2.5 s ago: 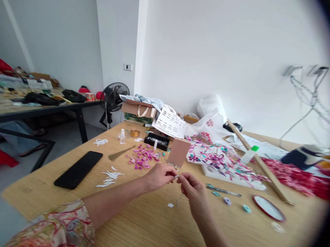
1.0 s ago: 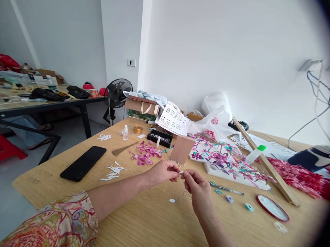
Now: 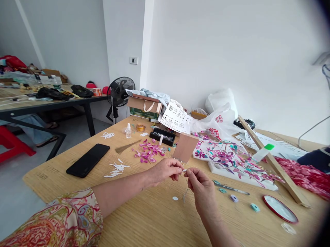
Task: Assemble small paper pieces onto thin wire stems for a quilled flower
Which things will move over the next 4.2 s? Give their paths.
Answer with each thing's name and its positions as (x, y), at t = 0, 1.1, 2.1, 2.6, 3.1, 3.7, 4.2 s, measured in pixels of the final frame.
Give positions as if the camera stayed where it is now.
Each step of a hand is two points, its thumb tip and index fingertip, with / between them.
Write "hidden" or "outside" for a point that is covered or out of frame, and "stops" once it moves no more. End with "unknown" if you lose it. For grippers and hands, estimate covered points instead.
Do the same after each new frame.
thin wire stem with blue and white paper petals: (184, 171) (183, 171) (182, 166) (180, 166) (179, 168) (177, 165) (179, 179)
left hand: (184, 171)/(185, 173) (184, 169)/(182, 172) (181, 164)/(180, 166) (179, 163)/(176, 165) (177, 165)/(174, 166) (174, 162)/(172, 163) (178, 176)/(174, 177)
right hand: (187, 169)/(186, 174) (185, 171)/(183, 174) (191, 168)/(192, 168) (183, 178)/(187, 164) (195, 186)/(195, 181) (187, 192)/(184, 196) (200, 172)/(198, 175)

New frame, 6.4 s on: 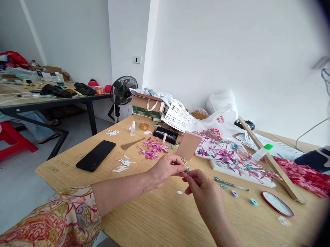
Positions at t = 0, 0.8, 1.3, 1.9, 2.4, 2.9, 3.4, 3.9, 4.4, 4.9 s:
thin wire stem with blue and white paper petals: (187, 171) (186, 169) (180, 166) (184, 174) (184, 175) (189, 183) (185, 165) (184, 166) (183, 168) (189, 179)
left hand: (191, 168)/(186, 170) (191, 168)/(185, 169) (182, 164)/(180, 165) (188, 173)/(183, 172) (186, 174)/(184, 176) (191, 180)/(187, 182) (185, 162)/(182, 165) (182, 164)/(181, 167) (180, 165)/(181, 170) (188, 176)/(185, 178)
right hand: (186, 175)/(185, 180) (184, 176)/(181, 179) (193, 179)/(192, 186) (247, 185)/(245, 181) (187, 180)/(187, 186) (193, 172)/(194, 180) (179, 188)/(176, 194) (185, 188)/(182, 195) (176, 189)/(171, 194) (192, 165)/(190, 170)

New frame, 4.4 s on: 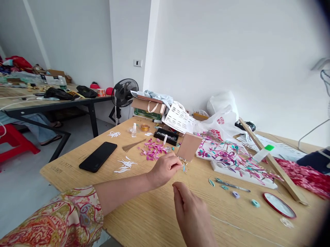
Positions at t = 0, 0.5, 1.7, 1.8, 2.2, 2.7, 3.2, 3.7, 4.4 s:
thin wire stem with blue and white paper petals: (184, 168) (190, 179) (186, 179) (187, 184) (183, 170) (187, 183) (183, 181) (184, 177) (186, 184)
left hand: (181, 166)/(181, 171) (189, 176)/(186, 178) (184, 176)/(185, 180) (185, 181)/(184, 184) (180, 168)/(179, 170) (185, 181)/(183, 182) (183, 178)/(184, 183) (183, 174)/(181, 176) (186, 182)/(183, 182)
right hand: (177, 189)/(172, 194) (193, 166)/(190, 171) (202, 182)/(196, 183) (207, 168)/(202, 171) (175, 190)/(170, 196) (193, 170)/(190, 175) (188, 189)/(182, 195) (177, 195)/(172, 200) (180, 183)/(178, 191)

